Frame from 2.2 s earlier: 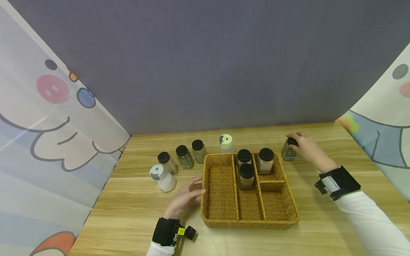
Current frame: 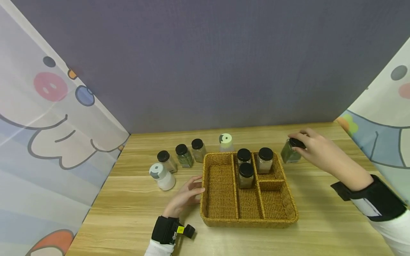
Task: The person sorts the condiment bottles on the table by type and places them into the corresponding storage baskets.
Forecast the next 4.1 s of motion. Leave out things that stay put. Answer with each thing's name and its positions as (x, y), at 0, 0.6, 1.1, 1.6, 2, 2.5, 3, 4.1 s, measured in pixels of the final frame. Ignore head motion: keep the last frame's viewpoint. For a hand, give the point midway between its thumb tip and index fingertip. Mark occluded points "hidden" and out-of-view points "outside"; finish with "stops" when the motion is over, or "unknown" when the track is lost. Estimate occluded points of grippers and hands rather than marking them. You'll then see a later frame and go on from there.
wide black-lidded jar of green herbs: (292, 151) (291, 158) (289, 164) (286, 172) (284, 179) (282, 184) (279, 187) (275, 192)
right hand: (295, 143) (293, 151) (291, 157) (288, 166) (282, 174) (278, 179) (278, 185) (274, 191)

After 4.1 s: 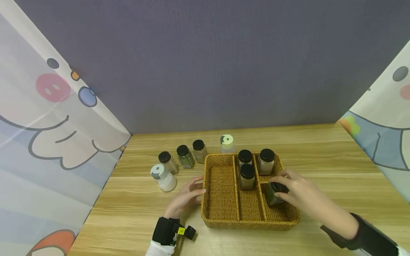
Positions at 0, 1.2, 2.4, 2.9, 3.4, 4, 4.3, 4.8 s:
right hand: (275, 192) (272, 195) (271, 189) (282, 173) (291, 165) (289, 172) (288, 174) (288, 175)

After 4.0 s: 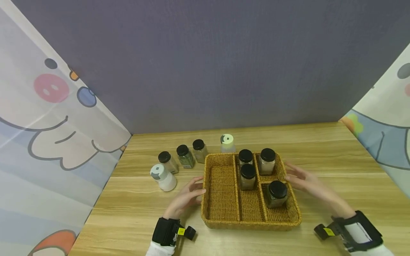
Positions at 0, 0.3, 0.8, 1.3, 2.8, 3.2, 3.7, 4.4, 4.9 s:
left hand: (203, 188) (203, 188) (203, 188) (203, 188) (184, 175) (169, 172) (160, 171) stops

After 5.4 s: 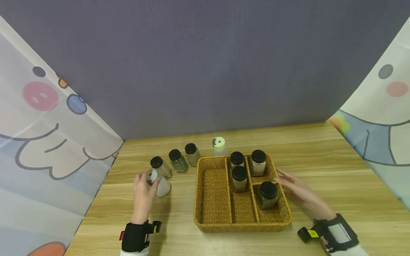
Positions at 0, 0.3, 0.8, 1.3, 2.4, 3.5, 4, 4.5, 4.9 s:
white shaker bottle with grey-white cap: (160, 183) (162, 180) (170, 172) (180, 165) (205, 160) (216, 166) (215, 168) stops
left hand: (152, 178) (157, 174) (165, 166) (178, 156) (207, 151) (220, 159) (220, 162) (219, 165) (218, 166)

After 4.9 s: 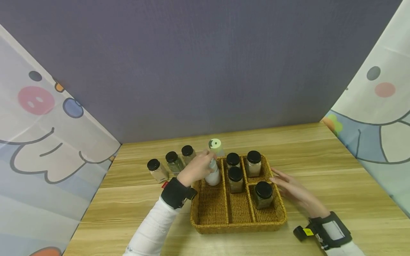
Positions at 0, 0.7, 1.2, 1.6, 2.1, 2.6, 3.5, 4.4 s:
left hand: (215, 167) (215, 165) (200, 166) (184, 165) (169, 164) (160, 162) (156, 166) (156, 167)

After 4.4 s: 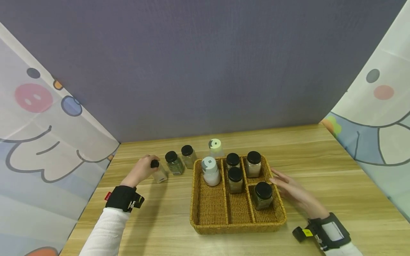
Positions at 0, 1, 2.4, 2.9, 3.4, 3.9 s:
black-lidded jar of beige powder: (158, 171) (160, 170) (173, 167) (181, 164) (190, 157) (200, 156)
left hand: (156, 167) (157, 167) (171, 162) (181, 158) (189, 153) (199, 148)

